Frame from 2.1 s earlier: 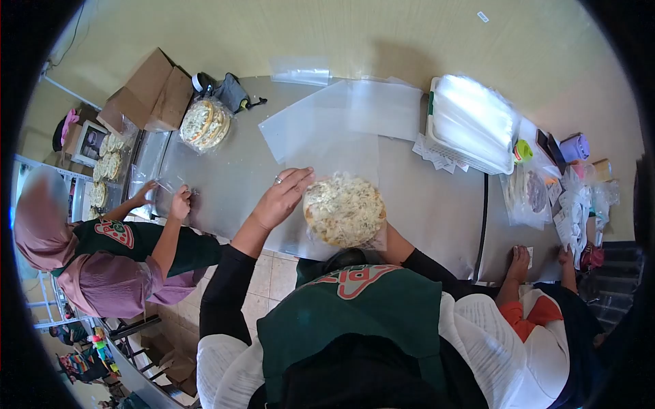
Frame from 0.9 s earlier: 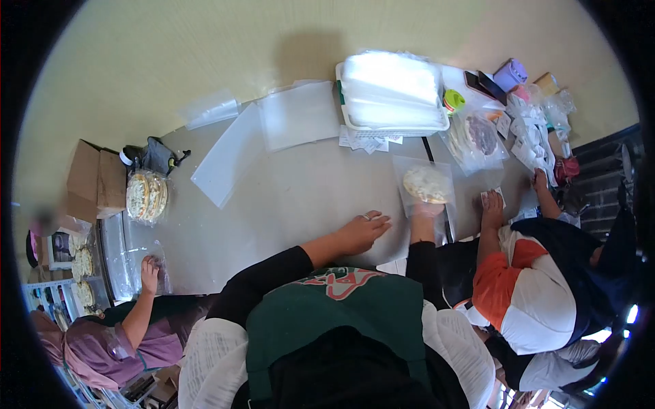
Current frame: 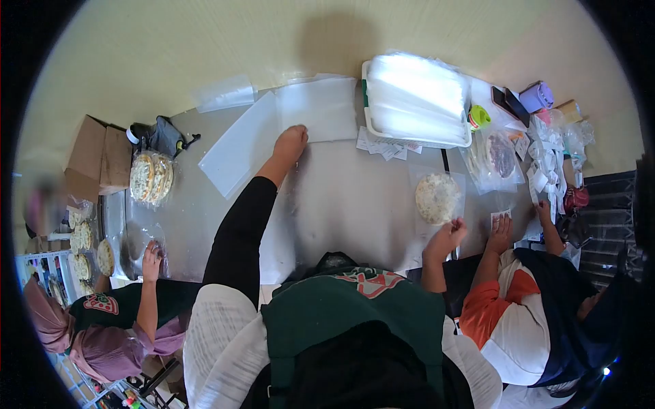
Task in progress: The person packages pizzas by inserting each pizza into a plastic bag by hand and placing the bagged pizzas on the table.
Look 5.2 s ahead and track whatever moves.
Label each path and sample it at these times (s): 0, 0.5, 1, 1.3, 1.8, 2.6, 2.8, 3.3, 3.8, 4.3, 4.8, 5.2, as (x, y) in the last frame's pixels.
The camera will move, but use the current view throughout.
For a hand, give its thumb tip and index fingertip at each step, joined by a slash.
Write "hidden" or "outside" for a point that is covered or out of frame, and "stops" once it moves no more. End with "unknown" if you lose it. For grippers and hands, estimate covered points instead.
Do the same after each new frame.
clear plastic bag: (316, 110) (308, 122) (234, 162) (240, 163) (208, 184) (194, 200) (199, 187) (226, 188) (214, 236) (212, 307) (243, 329) (254, 338)
gray and yellow cloth: (164, 137) (164, 137) (164, 137) (164, 137) (164, 137) (177, 130) (174, 134) (202, 246) (245, 264) (340, 275) (367, 286) (378, 289)
left hand: (304, 133)/(303, 133) (270, 122)/(275, 124) (212, 174)/(215, 176) (221, 175)/(226, 176) (206, 211)/(209, 210) (181, 217)/(184, 216) (185, 197)/(188, 195) (214, 204)/(215, 201) (193, 238)/(194, 236) (246, 322)/(239, 310) (295, 359)/(259, 342) (297, 366)/(262, 349)
right hand: (449, 223)/(458, 218) (299, 212)/(281, 191) (344, 162)/(342, 153) (255, 217)/(228, 209) (222, 175)/(209, 164) (182, 115)/(184, 109) (169, 154)/(164, 144) (211, 279)/(194, 279) (272, 291)/(259, 292) (339, 269)/(329, 261) (356, 329)/(333, 319) (368, 330)/(346, 319)

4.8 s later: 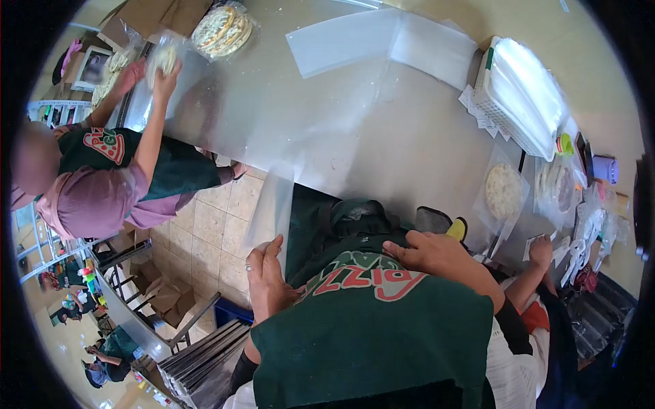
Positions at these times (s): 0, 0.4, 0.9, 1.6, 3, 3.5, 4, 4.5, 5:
clear plastic bag: (269, 210) (276, 227) (288, 225) (270, 210) (219, 87) (287, 97) (235, 79) (180, 85) (161, 63)
gray and yellow cloth: (438, 223) (447, 232) (359, 218) (451, 192) (316, 15) stops
cheese pizza in clear wrap: (162, 63) (162, 63) (162, 63) (162, 63) (162, 63) (162, 63) (162, 63) (163, 10) outside
left hand: (310, 277)/(279, 237) (304, 289)/(277, 248) (316, 286)/(281, 243) (270, 236)/(259, 212) (172, 103)/(175, 101) (252, 90)/(246, 66) (213, 101)/(212, 95) (160, 109)/(155, 108) (136, 97)/(135, 85)
right hand: (404, 269)/(384, 244) (418, 274)/(402, 250) (368, 262)/(350, 263) (443, 188)/(428, 176) (264, 90)/(254, 93) (321, 89)/(328, 93) (224, 36)/(230, 38) (211, 21)/(224, 20) (200, 8)/(208, 2)

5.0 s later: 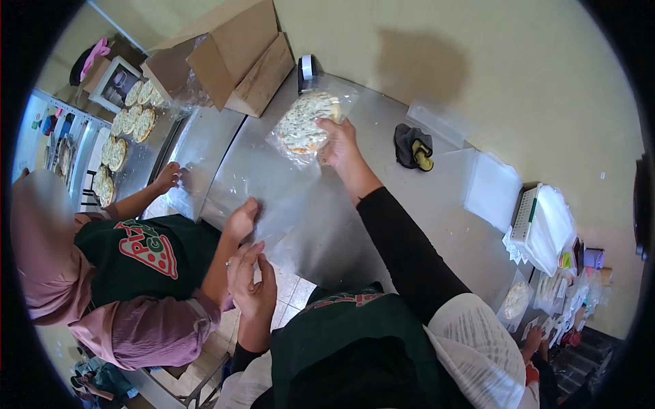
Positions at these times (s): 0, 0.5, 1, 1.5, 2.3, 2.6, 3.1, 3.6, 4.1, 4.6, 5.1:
clear plastic bag: (297, 220) (412, 240) (452, 261) (473, 258) (482, 269) (481, 265) (473, 267) (512, 293) (519, 297) stops
cheese pizza in clear wrap: (308, 122) (482, 225) (508, 281) (461, 314) (479, 287) (488, 280) (476, 273) (514, 297) (522, 297) stops
clear plastic bag: hidden hidden hidden hidden hidden hidden hidden hidden (529, 233) (529, 233) (512, 207)
left hand: (259, 257)/(259, 244) (380, 250)/(384, 238) (425, 281)/(441, 272) (476, 260)/(482, 240) (476, 304)/(497, 296) (476, 311)/(497, 301) (468, 314)/(487, 305) (492, 330)/(507, 327) (454, 313)/(466, 305) (425, 314)/(433, 303) (411, 325)/(416, 314)
right hand: (320, 121)/(325, 109) (503, 240)/(493, 220) (525, 296)/(519, 279) (492, 306)/(481, 309) (504, 295)/(494, 286) (501, 290)/(496, 278) (478, 285)/(480, 275) (520, 311)/(521, 305) (518, 317)/(517, 315) (520, 276)/(527, 272) (482, 227)/(486, 215)

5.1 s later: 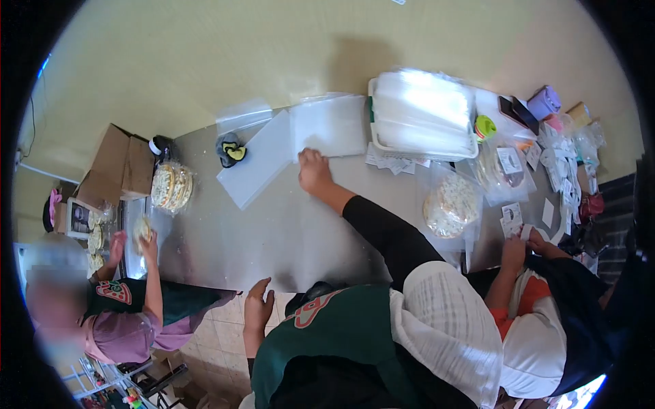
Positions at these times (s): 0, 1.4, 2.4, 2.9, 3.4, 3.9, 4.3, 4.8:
clear plastic bag: (327, 127) (226, 261) (168, 296) (151, 279) (216, 218) (280, 224) (299, 215) (302, 220)
cheese pizza in clear wrap: (142, 233) (142, 233) (154, 190) (148, 198) (247, 240) (310, 267) (315, 282) (314, 288)
left hand: (271, 292)/(268, 280) (221, 285)/(224, 281) (172, 303)/(172, 304) (157, 292)/(155, 291) (219, 249)/(217, 245) (288, 259)/(290, 253) (307, 249)/(304, 233) (290, 241)/(283, 222)
right hand: (305, 168)/(303, 155) (222, 236)/(223, 243) (157, 188)/(166, 180) (163, 190)/(164, 181) (287, 224)/(274, 210) (344, 242)/(320, 234) (334, 252)/(313, 252) (327, 259)/(306, 263)

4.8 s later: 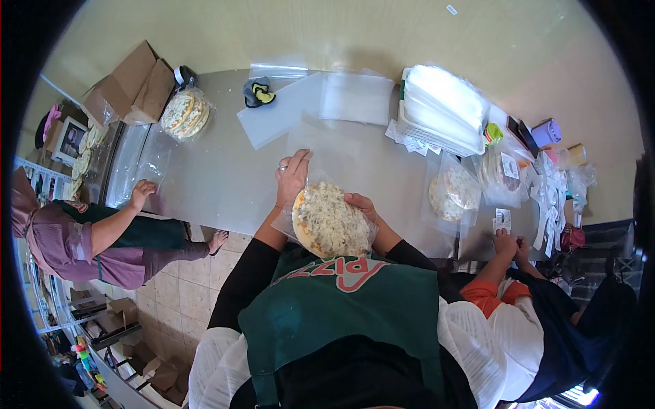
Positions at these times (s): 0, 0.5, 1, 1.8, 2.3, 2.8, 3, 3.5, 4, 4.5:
clear plastic bag: (325, 158) (333, 162) (326, 163) (352, 177) (430, 176) (461, 185) (464, 176) stops
cheese pizza in clear wrap: (331, 220) (336, 225) (350, 204) (355, 182) (431, 172) (463, 181) (465, 173) stops
clear plastic bag: hidden hidden hidden hidden hidden (365, 93) (365, 93) (356, 93) (356, 90) (343, 92)
left hand: (310, 175)/(310, 152) (315, 187)/(322, 164) (318, 202)/(329, 179) (345, 230)/(361, 209) (395, 222)/(421, 203) (353, 209)/(368, 192) (314, 216)/(320, 197) (286, 233)/(283, 215) (281, 238)/(277, 222) (279, 233)/(277, 217)
right hand: (348, 195)/(323, 198) (353, 202)/(328, 202) (372, 194)/(356, 190) (362, 191)/(356, 182) (431, 189)/(425, 179) (466, 181)/(463, 180) (470, 188)/(475, 187) (357, 116)/(356, 104) (364, 91)/(361, 85) (358, 76)/(356, 70)

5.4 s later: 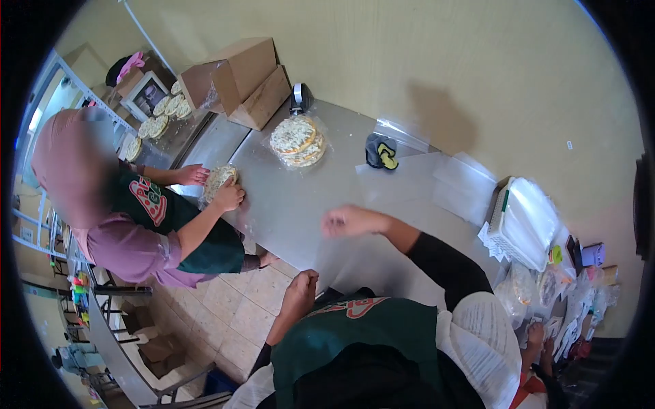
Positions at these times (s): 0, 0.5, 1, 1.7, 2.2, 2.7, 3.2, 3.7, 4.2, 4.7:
clear plastic bag: (343, 261) (277, 240) (282, 237) (371, 246) (428, 252) (457, 242) (489, 247) (478, 267) (466, 271) (462, 282)
cheese pizza in clear wrap: (294, 136) (292, 135) (297, 130) (422, 246) (444, 277) (477, 291) (450, 303) (462, 296) (470, 279) (459, 283)
left hand: (314, 281)/(317, 277) (276, 285)/(280, 273) (276, 280)/(282, 267) (320, 267)/(336, 254) (386, 276)/(389, 272) (417, 249)/(435, 235) (456, 263)/(473, 248) (448, 276)/(471, 269) (447, 304)/(466, 293) (444, 317)/(463, 310)
right hand: (329, 226)/(330, 227) (302, 138)/(311, 141) (292, 130)/(301, 127) (438, 253)/(432, 241) (457, 280)/(448, 269) (494, 292)/(480, 274) (473, 292)/(452, 280) (482, 294)/(467, 280) (474, 282)/(469, 270) (451, 289)/(447, 282)

